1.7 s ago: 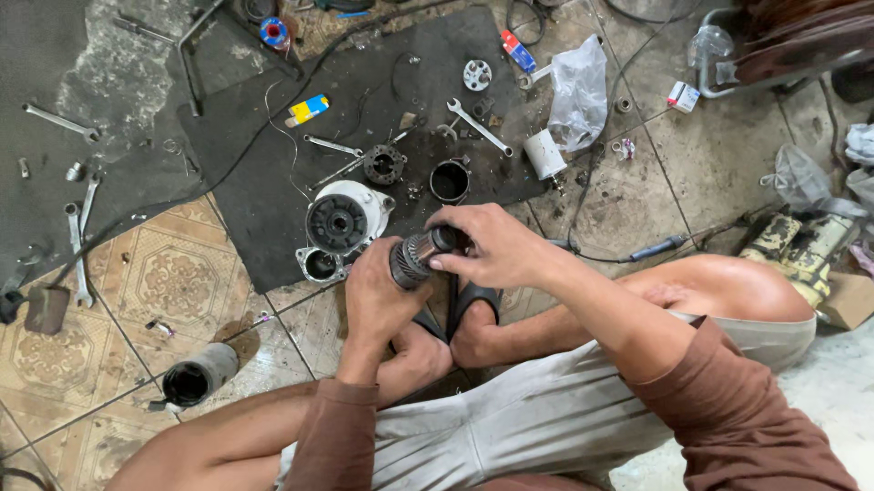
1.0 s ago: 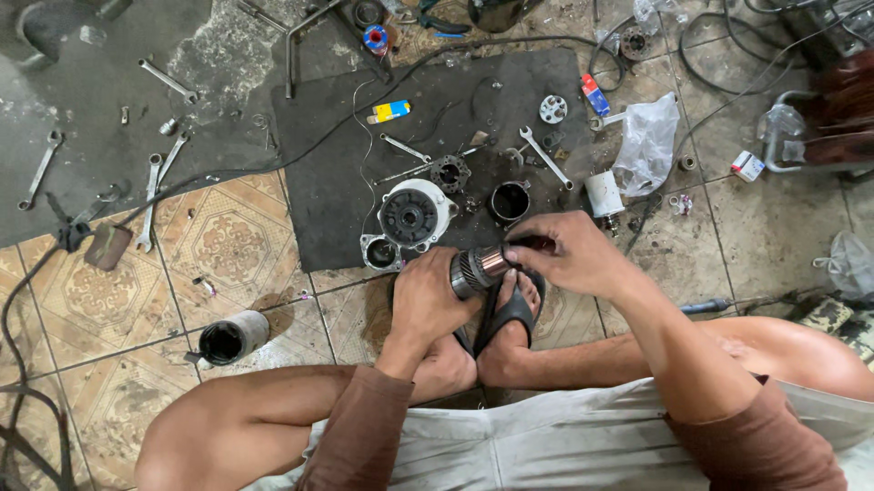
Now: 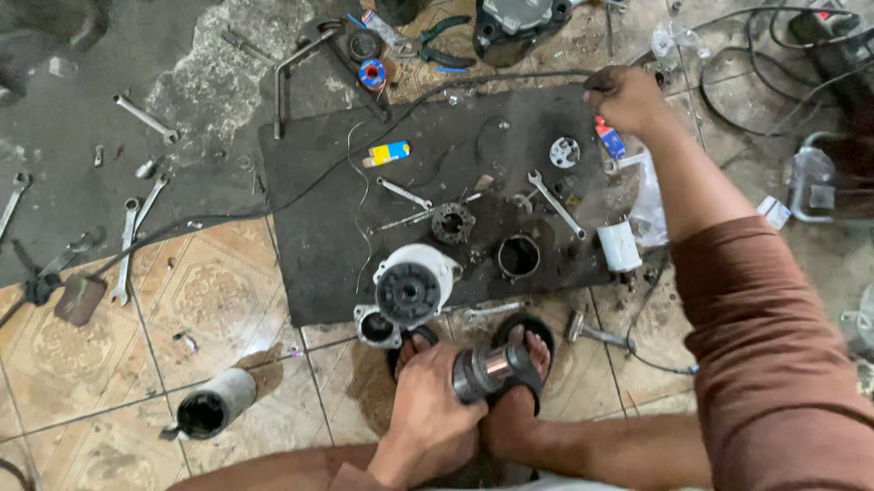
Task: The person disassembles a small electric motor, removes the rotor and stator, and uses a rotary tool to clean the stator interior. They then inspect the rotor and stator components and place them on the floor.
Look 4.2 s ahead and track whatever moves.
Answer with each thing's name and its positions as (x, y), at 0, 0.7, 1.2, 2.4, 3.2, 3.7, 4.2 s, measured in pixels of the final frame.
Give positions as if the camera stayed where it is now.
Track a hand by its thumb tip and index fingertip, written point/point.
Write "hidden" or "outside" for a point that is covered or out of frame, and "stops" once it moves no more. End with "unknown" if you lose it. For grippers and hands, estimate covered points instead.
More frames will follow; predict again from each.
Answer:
motor rotor with copper commutator: (486, 371) (487, 378) (479, 346) (476, 407) (488, 349) (508, 404) outside
dark strip of sandpaper: (601, 83) (573, 29) (631, 108) (513, 358) (540, 318) (563, 377) outside
left hand: (479, 398)/(469, 354) (471, 384)/(462, 353) (477, 364)/(461, 321) (448, 361)/(446, 334) (494, 336)/(469, 307) (506, 313)/(485, 284) (342, 79)/(296, 71)
right hand: (572, 91)/(575, 76) (570, 2)/outside (612, 119)/(624, 87) (514, 369)/(499, 327) (517, 319)/(536, 297) (470, 418)/(472, 387) outside

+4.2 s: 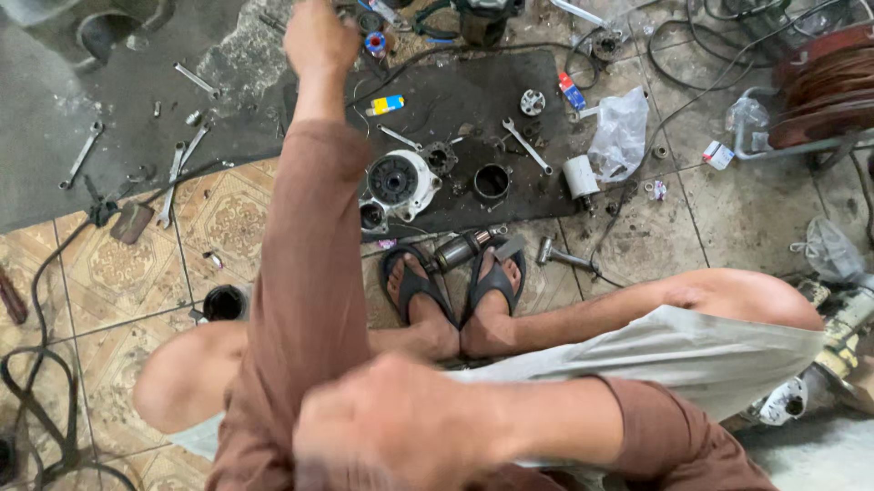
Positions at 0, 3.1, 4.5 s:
left hand: (340, 1)/outside (224, 47)/(221, 47) (650, 331)/(643, 312)
right hand: (352, 454)/(345, 433) (403, 244)/(389, 234) (654, 46)/(649, 42)

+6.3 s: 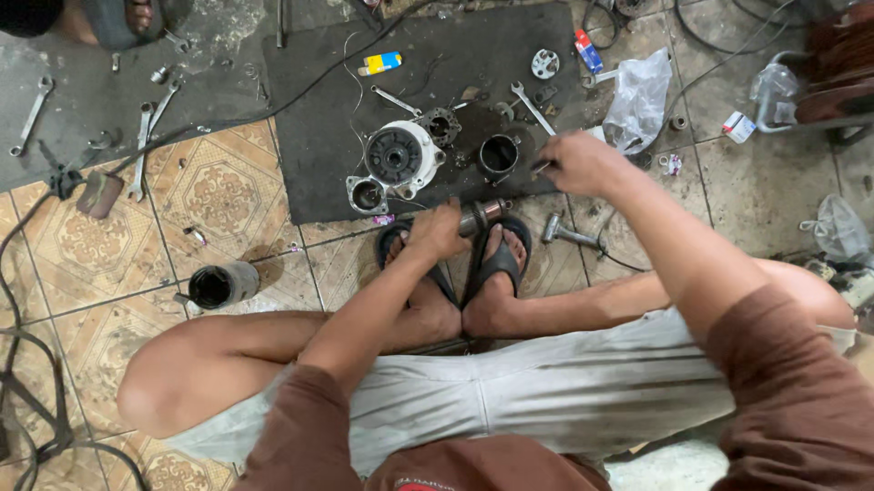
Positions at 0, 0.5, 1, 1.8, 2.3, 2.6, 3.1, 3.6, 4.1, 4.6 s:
motor rotor with copper commutator: (474, 218) (436, 204) (443, 211) (466, 227) (462, 244) (461, 248) (471, 244) (457, 239) (443, 235) (444, 238)
dark strip of sandpaper: (542, 168) (456, 175) (473, 198) hidden hidden hidden hidden (492, 209) (502, 180) (484, 172)
left hand: (473, 243)/(455, 200) (437, 238)/(413, 189) (438, 247)/(425, 207) (452, 257)/(446, 224) (472, 277)/(470, 264) (471, 283)/(457, 268) (463, 274)/(456, 253) (463, 280)/(450, 267) (454, 278)/(440, 263) (454, 279)/(439, 268)
right hand: (533, 174)/(523, 162) (502, 215)/(463, 174) (491, 235)/(470, 192) (495, 245)/(493, 222) (501, 229)/(500, 221) (498, 240)/(496, 230) (503, 253)/(509, 239) (506, 247)/(492, 210) (517, 224)/(494, 187) (504, 191)/(496, 180)

